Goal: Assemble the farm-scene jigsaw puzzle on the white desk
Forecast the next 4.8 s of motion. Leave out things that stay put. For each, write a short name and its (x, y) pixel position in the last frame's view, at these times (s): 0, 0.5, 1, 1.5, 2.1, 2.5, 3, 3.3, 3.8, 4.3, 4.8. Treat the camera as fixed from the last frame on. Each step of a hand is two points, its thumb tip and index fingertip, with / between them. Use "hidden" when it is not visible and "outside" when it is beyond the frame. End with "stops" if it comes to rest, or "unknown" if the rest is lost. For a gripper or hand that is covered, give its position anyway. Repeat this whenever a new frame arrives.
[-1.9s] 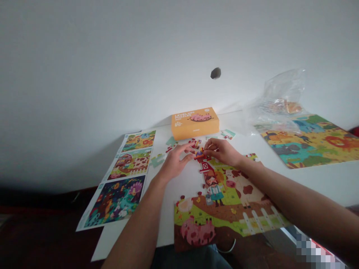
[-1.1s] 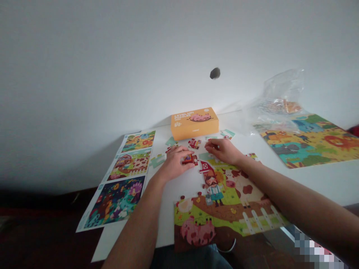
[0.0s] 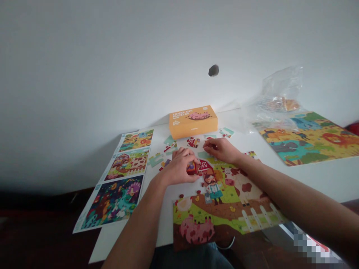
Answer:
red barn window puzzle piece: (192, 168) (191, 168) (192, 169) (192, 168) (183, 155) hidden hidden hidden hidden hidden (176, 157)
barn door puzzle piece: (193, 142) (193, 142) (193, 142) (193, 142) (193, 142) (188, 147) (188, 152) (194, 167) (194, 167) (183, 165) (184, 172)
left hand: (197, 177)/(198, 166) (198, 177)/(197, 167) (198, 176)/(197, 167) (200, 177)/(198, 166) (185, 158)/(188, 147) (189, 153)/(184, 155) (189, 158)/(190, 144) (199, 177)/(201, 162) (201, 177)/(198, 165) (190, 174)/(188, 164) (155, 153)/(154, 152)

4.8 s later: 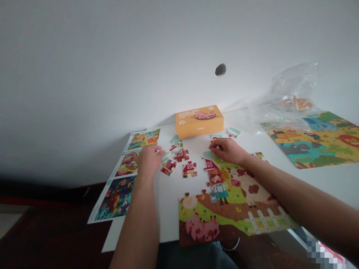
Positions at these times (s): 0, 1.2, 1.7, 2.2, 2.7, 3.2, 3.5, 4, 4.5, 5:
pale green puzzle piece: hidden (165, 154) (186, 140) hidden hidden hidden hidden hidden hidden hidden
sky and roof edge puzzle piece: (176, 149) (176, 149) (176, 148) (176, 147) (175, 147) (172, 146) (185, 144) (203, 151) (206, 153) (191, 154)
left hand: (161, 151)/(160, 150) (168, 155)/(161, 153) (184, 144)/(182, 143) (177, 147)/(173, 144) (173, 149)/(173, 143) (172, 148)/(169, 148) (185, 145)/(181, 142) (203, 159)/(201, 151) (203, 156)/(207, 145) (194, 166)/(191, 147)
right hand: (214, 150)/(211, 150) (228, 128)/(226, 129) (215, 139)/(214, 139) (221, 137)/(223, 142) (226, 137)/(227, 142) (226, 137)/(226, 142) (223, 138)/(225, 134) (210, 146)/(216, 153) (209, 149)/(215, 154) (214, 149)/(210, 148)

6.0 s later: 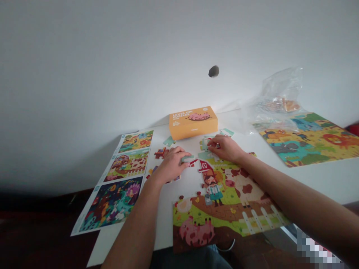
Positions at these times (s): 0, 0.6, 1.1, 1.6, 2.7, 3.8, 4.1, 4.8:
sky and roof edge puzzle piece: (190, 161) (187, 159) (197, 158) (191, 163) (170, 160) stops
barn roof peak puzzle piece: (209, 142) (212, 142) (209, 141) (209, 141) (209, 141) (199, 156) (189, 158) (190, 162)
left hand: (188, 163)/(191, 156) (186, 160)/(188, 153) (195, 153)/(198, 150) (189, 159)/(192, 155) (169, 151)/(168, 147) (196, 156)/(198, 148) (186, 155)/(188, 152) (193, 164)/(192, 156)
right hand: (210, 148)/(208, 147) (218, 138)/(216, 140) (203, 154)/(206, 157) (207, 149)/(208, 152) (224, 135)/(220, 131) (203, 154)/(200, 150) (207, 153)/(200, 151) (206, 154)/(200, 152)

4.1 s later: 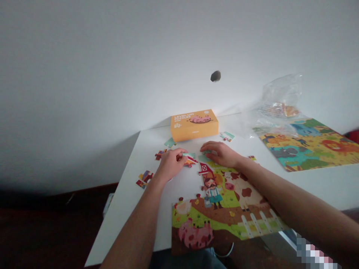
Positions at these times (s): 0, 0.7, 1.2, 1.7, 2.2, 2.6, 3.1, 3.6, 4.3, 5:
sky and roof edge puzzle piece: (171, 162) (171, 162) (171, 162) (171, 162) (171, 162) (171, 162) (171, 162) (174, 162) (179, 162) (179, 162)
left hand: (186, 157)/(188, 155) (193, 166)/(192, 159) (196, 166)/(194, 158) (197, 166)/(196, 158) (195, 166)/(193, 157) (171, 155)/(173, 152) (160, 155)/(160, 151) (174, 165)/(175, 157) (180, 168)/(183, 159) (183, 164)/(183, 161)
right hand: (207, 155)/(200, 153) (206, 156)/(200, 154) (207, 157)/(200, 155) (206, 158)/(200, 155) (205, 161)/(201, 143) stops

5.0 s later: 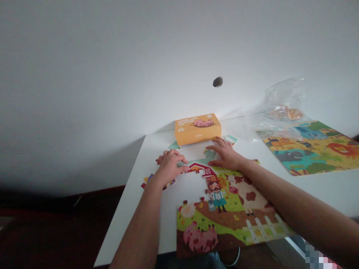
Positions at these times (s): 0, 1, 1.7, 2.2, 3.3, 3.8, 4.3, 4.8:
red barn window puzzle piece: (160, 160) hidden (183, 168) (182, 173) (195, 173) (195, 173) (184, 174) (184, 172)
right hand: (209, 164)/(206, 149) (213, 157)/(209, 147) stops

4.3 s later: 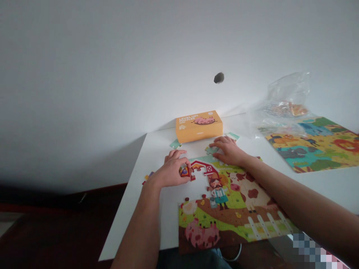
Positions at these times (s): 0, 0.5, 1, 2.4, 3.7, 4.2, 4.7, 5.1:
red barn window puzzle piece: (185, 171) (185, 170) (179, 166) hidden (179, 167) (179, 167) (179, 167) hidden
barn door puzzle piece: (169, 178) (169, 178) (169, 178) (169, 178) hidden (166, 172) (162, 168) (198, 174)
red and purple puzzle piece: (148, 179) (148, 179) hidden (200, 175) (187, 174) stops
left hand: (189, 179)/(190, 170) (188, 176)/(189, 172) (181, 166)/(187, 160) (200, 187)/(200, 170) (185, 183)/(185, 169) (173, 181)/(169, 164) (170, 166)/(166, 165) (198, 186)/(195, 165)

